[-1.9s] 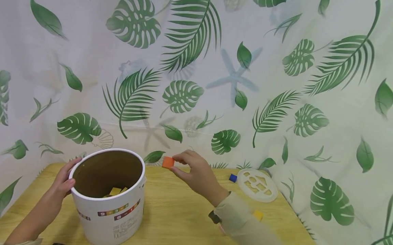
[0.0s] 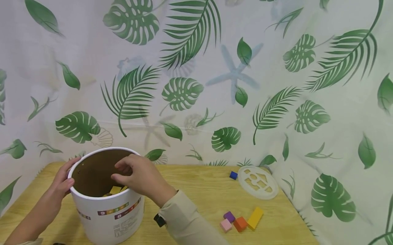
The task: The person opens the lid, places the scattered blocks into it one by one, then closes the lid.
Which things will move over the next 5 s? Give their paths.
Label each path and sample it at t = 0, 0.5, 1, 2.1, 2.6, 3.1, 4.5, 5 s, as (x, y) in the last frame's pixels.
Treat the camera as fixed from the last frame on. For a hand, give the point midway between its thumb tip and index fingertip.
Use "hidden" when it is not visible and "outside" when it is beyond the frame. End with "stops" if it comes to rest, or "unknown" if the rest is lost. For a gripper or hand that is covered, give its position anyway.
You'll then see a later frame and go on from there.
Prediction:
purple cube block: (229, 216) (229, 216) (229, 216) (229, 216) (228, 216) (229, 207) (174, 159) (126, 162)
right hand: (128, 169) (128, 169) (129, 167) (215, 185) (232, 210) (231, 204) (182, 159) (139, 162)

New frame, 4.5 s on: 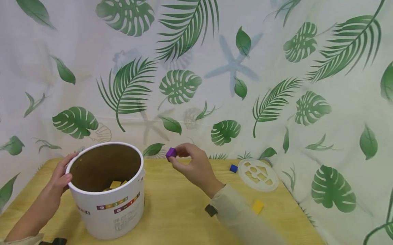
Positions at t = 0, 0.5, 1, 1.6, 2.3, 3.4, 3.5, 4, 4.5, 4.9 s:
purple cube block: (171, 154) (123, 157) (102, 173) hidden hidden hidden hidden hidden hidden hidden
long yellow block: (257, 207) (257, 207) (257, 207) (257, 207) (257, 207) (257, 207) (257, 207) (257, 207) (252, 203) (245, 192)
right hand: (181, 153) (137, 157) (117, 171) (115, 171) (115, 168) (188, 171) (198, 173) (250, 195) (258, 200) (255, 193)

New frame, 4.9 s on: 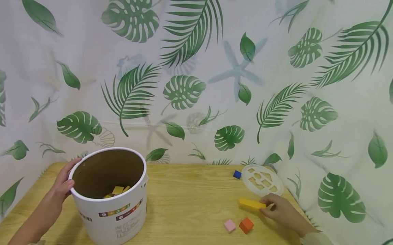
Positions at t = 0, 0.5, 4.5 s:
long yellow block: (252, 203) (231, 178) hidden
right hand: (259, 200) (242, 176) (241, 169)

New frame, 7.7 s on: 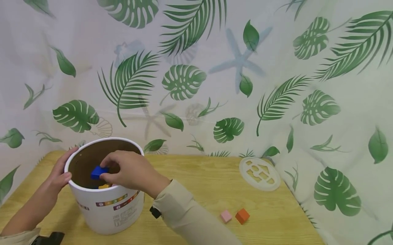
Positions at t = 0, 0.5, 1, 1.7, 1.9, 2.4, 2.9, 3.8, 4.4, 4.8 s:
pink cube block: (226, 216) (226, 216) (226, 216) (226, 216) (226, 216) (226, 216) (226, 216) (226, 209) (220, 184) (209, 176)
right hand: (116, 169) (116, 169) (114, 170) (114, 169) (119, 173) (184, 176) (224, 198) (228, 202) (221, 179) (213, 171)

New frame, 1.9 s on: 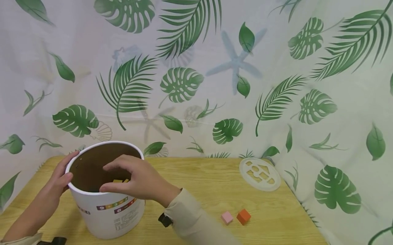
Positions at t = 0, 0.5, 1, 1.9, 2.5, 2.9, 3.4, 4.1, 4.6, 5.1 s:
pink cube block: (227, 217) (227, 217) (227, 217) (226, 210) (219, 184) (209, 177) (176, 157) (119, 163) hidden hidden
right hand: (118, 175) (184, 177) (224, 199) (228, 203) (221, 180) (212, 172) (182, 156) (133, 161) (124, 166) (129, 166)

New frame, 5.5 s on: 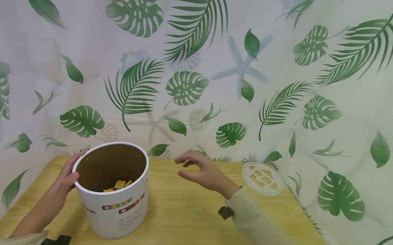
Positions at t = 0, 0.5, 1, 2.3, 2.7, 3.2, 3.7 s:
orange cube block: (246, 221) (246, 221) (246, 217) (238, 202) (237, 189) (226, 180) (207, 169)
right hand: (184, 164) (236, 196) (245, 209) (240, 195) (240, 184) (231, 176) (215, 167)

